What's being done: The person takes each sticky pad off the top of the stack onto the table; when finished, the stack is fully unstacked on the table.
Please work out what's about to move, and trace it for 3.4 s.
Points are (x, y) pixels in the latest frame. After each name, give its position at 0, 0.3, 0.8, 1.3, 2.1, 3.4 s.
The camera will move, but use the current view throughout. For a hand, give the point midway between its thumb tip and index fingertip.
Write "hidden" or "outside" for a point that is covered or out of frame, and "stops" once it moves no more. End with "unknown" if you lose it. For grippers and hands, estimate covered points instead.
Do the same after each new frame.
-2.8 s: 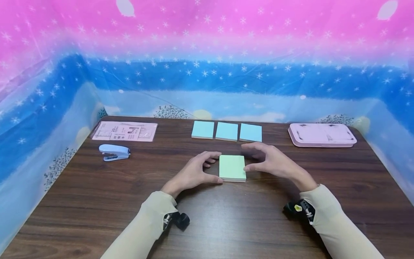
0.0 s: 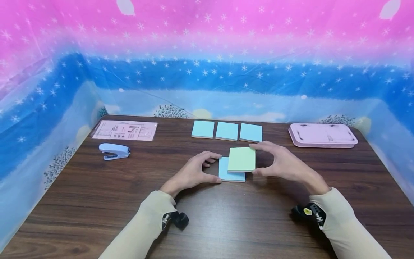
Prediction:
green sticky note pad: (242, 159) (248, 155) (258, 151) (261, 152) stops
right hand: (246, 157) (252, 154) (260, 150) (263, 151) (263, 152) (263, 155)

